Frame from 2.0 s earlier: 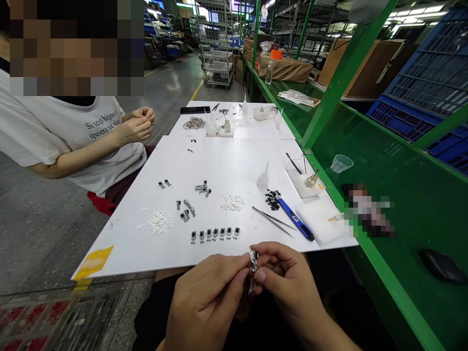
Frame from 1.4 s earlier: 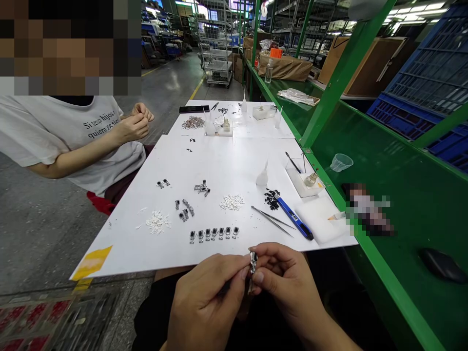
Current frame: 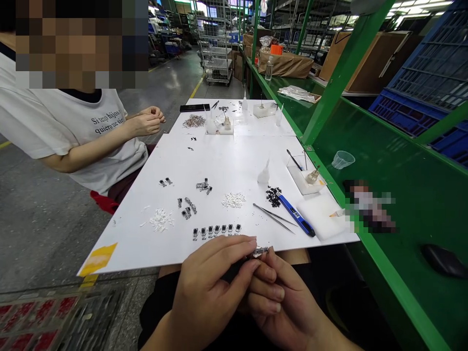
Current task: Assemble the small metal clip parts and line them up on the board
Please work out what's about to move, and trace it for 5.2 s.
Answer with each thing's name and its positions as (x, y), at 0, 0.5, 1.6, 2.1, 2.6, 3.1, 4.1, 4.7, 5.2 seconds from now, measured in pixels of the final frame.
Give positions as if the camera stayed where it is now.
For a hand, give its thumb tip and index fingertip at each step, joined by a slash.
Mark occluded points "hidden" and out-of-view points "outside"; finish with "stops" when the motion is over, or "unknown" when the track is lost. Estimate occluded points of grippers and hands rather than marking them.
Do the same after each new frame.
small metal clip with black end: (260, 252) (261, 251) (252, 268) (255, 268) (261, 261) (262, 258) stops
left hand: (249, 256)/(257, 248) (248, 254)/(258, 249) (245, 265)/(252, 270) unknown
right hand: (270, 248)/(266, 267) (270, 248)/(267, 265) (253, 278)/(246, 267) (255, 280)/(247, 261) (260, 277)/(263, 251) (259, 272)/(260, 251) (263, 274)/(261, 246) stops

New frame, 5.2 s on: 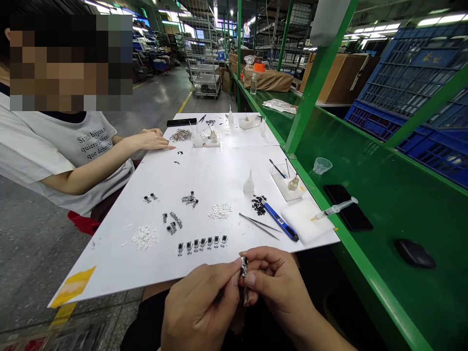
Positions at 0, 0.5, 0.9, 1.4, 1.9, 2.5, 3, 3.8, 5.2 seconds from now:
small metal clip with black end: (244, 265) (243, 263) (241, 275) (248, 314) (245, 285) (239, 268) (236, 273) (168, 253) hidden
right hand: (241, 280)/(241, 259) (241, 279)/(240, 256) (245, 287)/(238, 269) (246, 314)/(241, 307) (247, 296)/(242, 278) (242, 283)/(232, 268) (240, 291)/(230, 265) (251, 253)/(245, 250) (251, 256)/(247, 255)

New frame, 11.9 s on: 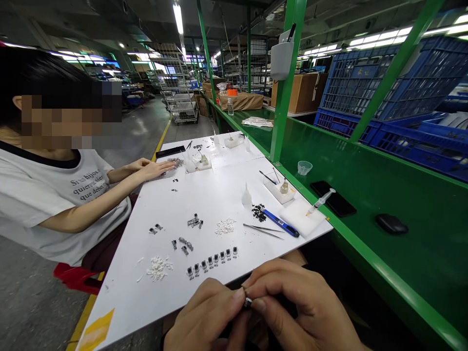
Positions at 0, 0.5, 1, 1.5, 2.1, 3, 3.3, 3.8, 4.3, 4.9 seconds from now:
small metal clip with black end: (247, 301) (250, 299) (251, 285) (246, 272) (249, 267) (250, 265) (251, 264) (233, 265) (242, 269) (243, 272)
right hand: (256, 299)/(243, 303) (261, 298)/(246, 302) (261, 284)/(247, 284) (264, 286)/(255, 259) (256, 274)/(250, 264) (257, 269)/(250, 267) (257, 269)/(252, 265) (259, 272)/(255, 250) (247, 277)/(240, 266) (251, 280)/(239, 265)

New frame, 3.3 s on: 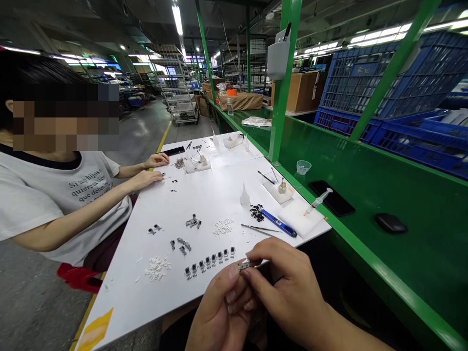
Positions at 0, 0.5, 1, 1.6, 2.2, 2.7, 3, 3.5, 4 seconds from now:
small metal clip with black end: (245, 264) (228, 265) (236, 269) (237, 272) (224, 270) (242, 267) (243, 267) (243, 265) (245, 263)
left hand: (237, 265)/(231, 296) (231, 270)/(229, 262) (231, 276)/(235, 260) (232, 279)/(238, 263) (225, 269)/(230, 268) (236, 271)/(228, 301) (236, 269)/(231, 295) (236, 266)/(233, 292) (239, 265)/(236, 286)
right hand: (251, 269)/(246, 265) (254, 272)/(250, 250) (241, 277)/(234, 266) (245, 280)/(233, 266) (250, 281)/(244, 254) (248, 272)/(243, 264) (247, 273)/(240, 265) (247, 270)/(241, 263) (249, 267)/(243, 262)

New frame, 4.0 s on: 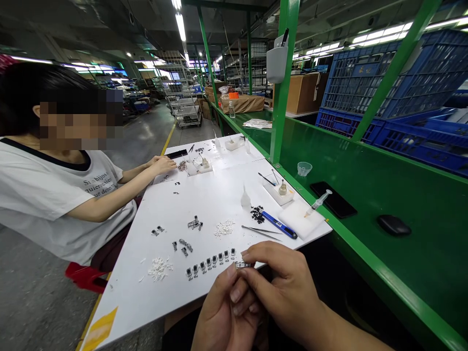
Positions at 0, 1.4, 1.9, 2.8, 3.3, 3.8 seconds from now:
small metal clip with black end: (243, 264) hidden hidden (254, 266) (271, 271) (272, 274)
tiny white plastic insert: hidden hidden hidden (215, 295) (217, 312) hidden
left hand: (236, 266)/(234, 287) (194, 307)/(200, 289) (137, 284)/(144, 282) (211, 300)/(209, 293) (216, 311)/(216, 310) (239, 291)/(247, 285)

